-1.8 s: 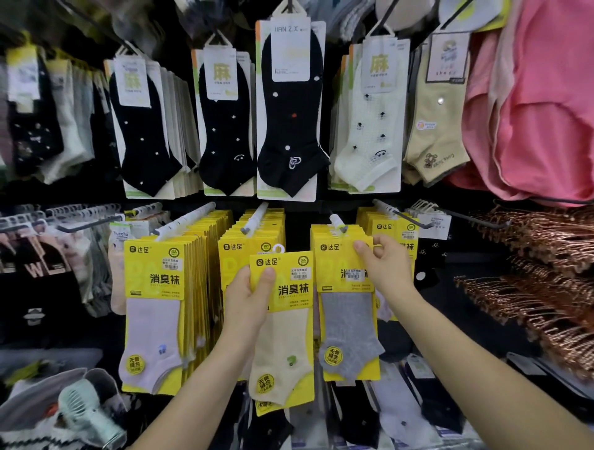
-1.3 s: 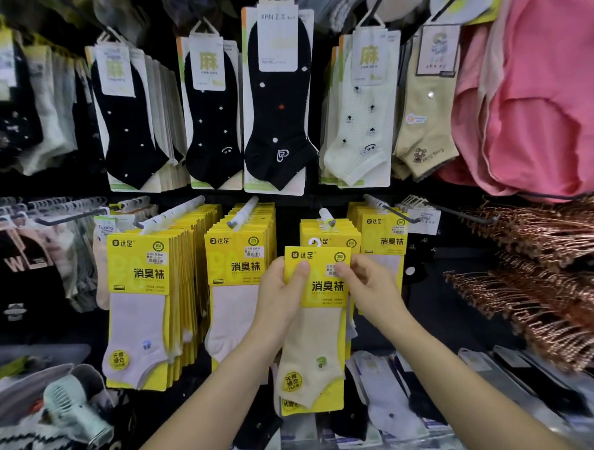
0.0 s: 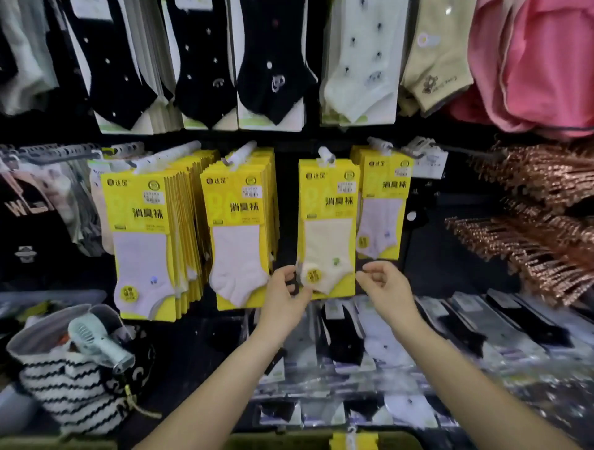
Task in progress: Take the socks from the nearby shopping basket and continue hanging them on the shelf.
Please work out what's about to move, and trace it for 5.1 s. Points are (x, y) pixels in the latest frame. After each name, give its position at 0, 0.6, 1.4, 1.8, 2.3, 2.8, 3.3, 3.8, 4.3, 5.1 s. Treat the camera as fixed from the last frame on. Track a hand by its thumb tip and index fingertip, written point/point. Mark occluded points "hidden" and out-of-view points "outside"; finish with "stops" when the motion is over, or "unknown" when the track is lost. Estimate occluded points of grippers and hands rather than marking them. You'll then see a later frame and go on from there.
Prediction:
gray socks with red motif on yellow card: hidden outside outside outside outside outside outside (353, 376) (359, 261) (338, 232)
plain black socks on yellow card: hidden hidden hidden hidden hidden outside outside (306, 379) (275, 277) (284, 265)
left hand: (311, 283)/(296, 265) outside outside outside outside outside (341, 418)/(333, 395) (318, 309)/(320, 300) (265, 196)/(267, 191) (274, 184)/(269, 175)
right hand: (356, 272)/(362, 269) outside outside outside outside outside (351, 414)/(365, 388) (349, 311)/(356, 311) (372, 191)/(375, 189) (342, 173)/(358, 175)

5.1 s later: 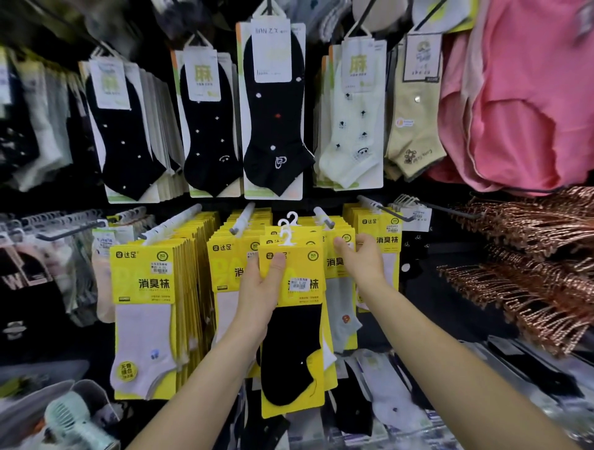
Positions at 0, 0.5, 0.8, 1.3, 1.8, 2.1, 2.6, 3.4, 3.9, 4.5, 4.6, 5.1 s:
plain black socks on yellow card: (291, 329) (313, 330) (334, 330) (337, 298) (338, 303) hidden hidden hidden hidden hidden hidden hidden
white butterfly socks on yellow card: hidden (280, 352) (283, 334) (279, 324) (297, 326) (322, 324) (342, 307) (344, 304) hidden hidden hidden hidden
white butterfly socks on yellow card: hidden hidden hidden hidden hidden (282, 331) (273, 321) (305, 320) (347, 315) (333, 295) (337, 293) hidden
black socks with yellow motif on yellow card: hidden hidden hidden hidden hidden hidden hidden hidden (282, 308) (284, 322) (293, 324) (339, 306)
left hand: (279, 249)/(273, 240) (282, 254)/(291, 250) (259, 257)/(272, 259) (245, 253)/(260, 261) (271, 253)/(282, 255) (280, 258)/(290, 259) (245, 261)/(257, 271) (282, 260)/(292, 269) (253, 261)/(264, 272) (262, 275)/(275, 283) (274, 275)/(287, 281) (312, 272)/(308, 260)
right hand: (340, 233)/(354, 234) (316, 261)/(333, 259) (337, 260)/(344, 253) (340, 238)/(352, 229) (318, 253)/(339, 253) (320, 259)/(330, 259) (349, 244)/(353, 245) (323, 252)/(337, 255) (359, 248)/(359, 248) (342, 243)/(354, 244) (346, 245)/(353, 247) (357, 243)/(362, 260)

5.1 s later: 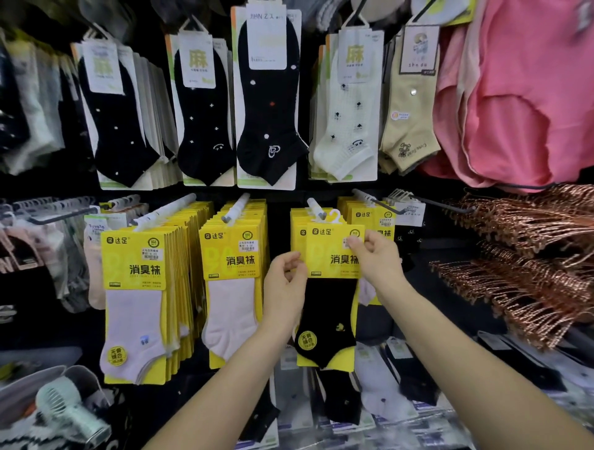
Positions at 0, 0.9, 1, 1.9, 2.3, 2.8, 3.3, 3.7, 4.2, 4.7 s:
black socks with yellow motif on yellow card: (329, 297) (320, 285) (320, 283) (314, 265) stops
black socks with yellow motif on yellow card: hidden hidden hidden outside outside outside outside outside (338, 416) (342, 372)
left hand: (303, 263)/(300, 250) (312, 236)/(307, 217) (311, 235)/(306, 216) (332, 443)/(313, 418) outside outside outside (342, 448)/(326, 423) (323, 346)/(311, 330) (318, 302)/(306, 290)
right hand: (349, 235)/(353, 252) (321, 242)/(325, 223) (320, 240)/(326, 222) (371, 436)/(371, 419) outside outside outside (351, 441)/(368, 416) (340, 338)/(350, 334) (344, 290)/(357, 287)

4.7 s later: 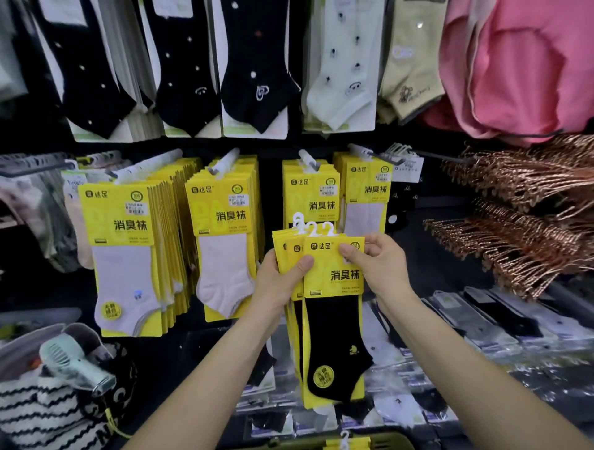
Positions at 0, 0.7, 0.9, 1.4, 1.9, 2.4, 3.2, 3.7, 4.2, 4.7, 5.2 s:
black socks with yellow motif on yellow card: (334, 320) (325, 242) (319, 243) (331, 199) hidden hidden hidden hidden hidden hidden hidden
plain black socks on yellow card: (296, 320) (261, 286) (264, 288) (299, 290) (321, 283) (326, 247) hidden hidden hidden hidden hidden
gray socks with red motif on yellow card: hidden hidden hidden hidden (277, 283) (264, 274) (304, 278) (330, 257) (319, 246) hidden hidden
cream socks on yellow card: hidden hidden hidden hidden hidden hidden hidden (269, 268) (266, 273) (316, 271) (318, 250)
left hand: (311, 255)/(299, 245) (242, 213)/(228, 203) (247, 214)/(239, 205) (290, 216)/(286, 212) (275, 208)/(279, 204) (237, 203)/(242, 199) (287, 206)/(290, 204) (243, 207)/(256, 215) (243, 207)/(254, 218) (266, 210)/(270, 221) (249, 212)/(255, 223)
right hand: (338, 244)/(351, 242) (339, 175)/(344, 172) (328, 177)/(340, 172) (317, 209)/(326, 211) (338, 213)/(337, 206) (339, 183)/(350, 177) (307, 209)/(325, 204) (346, 191)/(348, 189) (333, 186)/(343, 188) (333, 204)/(334, 214) (327, 182)/(329, 196)

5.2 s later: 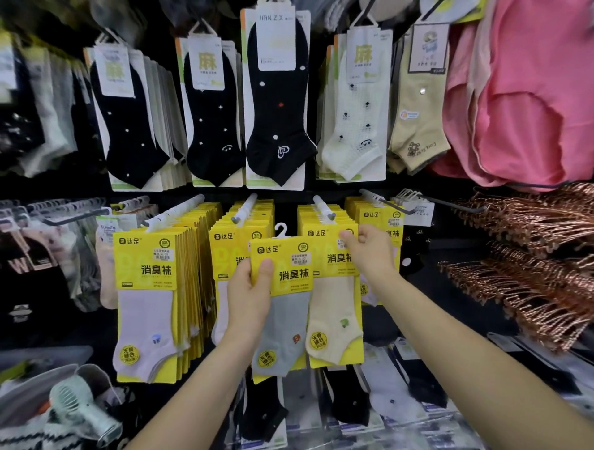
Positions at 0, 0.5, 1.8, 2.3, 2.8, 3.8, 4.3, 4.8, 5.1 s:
gray socks with red motif on yellow card: (280, 309) (280, 312) (328, 283) (332, 277) (330, 282) stops
white butterfly socks on yellow card: hidden hidden hidden hidden outside outside outside (347, 431) (354, 387)
left hand: (268, 258)/(273, 268) (267, 249)/(271, 262) (319, 241)/(312, 227) (321, 253)/(317, 232) (335, 428)/(317, 403) outside (346, 423)/(334, 393) (335, 361)/(334, 350) (321, 314)/(320, 306)
right hand: (341, 228)/(344, 241) (343, 227)/(360, 243) (343, 233)/(354, 231) (337, 244)/(336, 234) (369, 421)/(371, 405) outside (363, 427)/(365, 406) (353, 351)/(366, 332) (354, 310)/(358, 303)

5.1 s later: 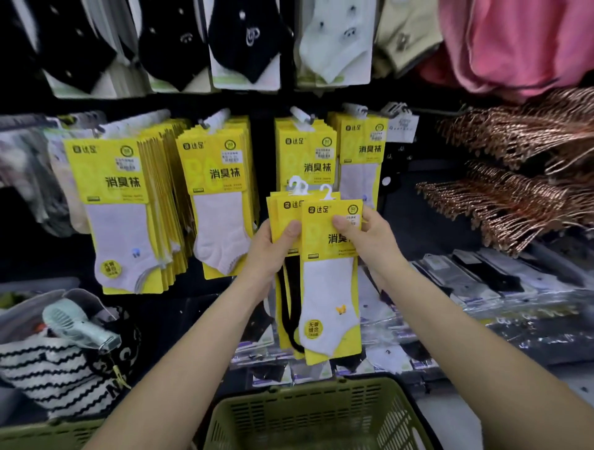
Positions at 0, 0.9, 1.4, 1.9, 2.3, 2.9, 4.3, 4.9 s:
white butterfly socks on yellow card: (330, 280) (315, 205) (326, 210) hidden hidden hidden hidden hidden
black socks with yellow motif on yellow card: (291, 283) (259, 222) (289, 227) (326, 219) (312, 202) (321, 198) hidden hidden
plain black socks on yellow card: hidden hidden hidden (270, 222) (249, 222) (256, 227) (328, 217) (314, 205)
left hand: (300, 220)/(299, 215) (238, 159)/(238, 154) (273, 166)/(271, 160) (242, 157)/(252, 156) (218, 155)/(231, 153) (225, 161)/(236, 158) (235, 162)/(245, 162) (236, 166)/(246, 165)
right hand: (332, 217)/(337, 210) (319, 141)/(329, 141) (300, 159)/(315, 160) (337, 151)/(343, 146) (315, 144)/(323, 139) (330, 142)/(341, 134) (352, 149)/(352, 148) (332, 147)/(337, 149)

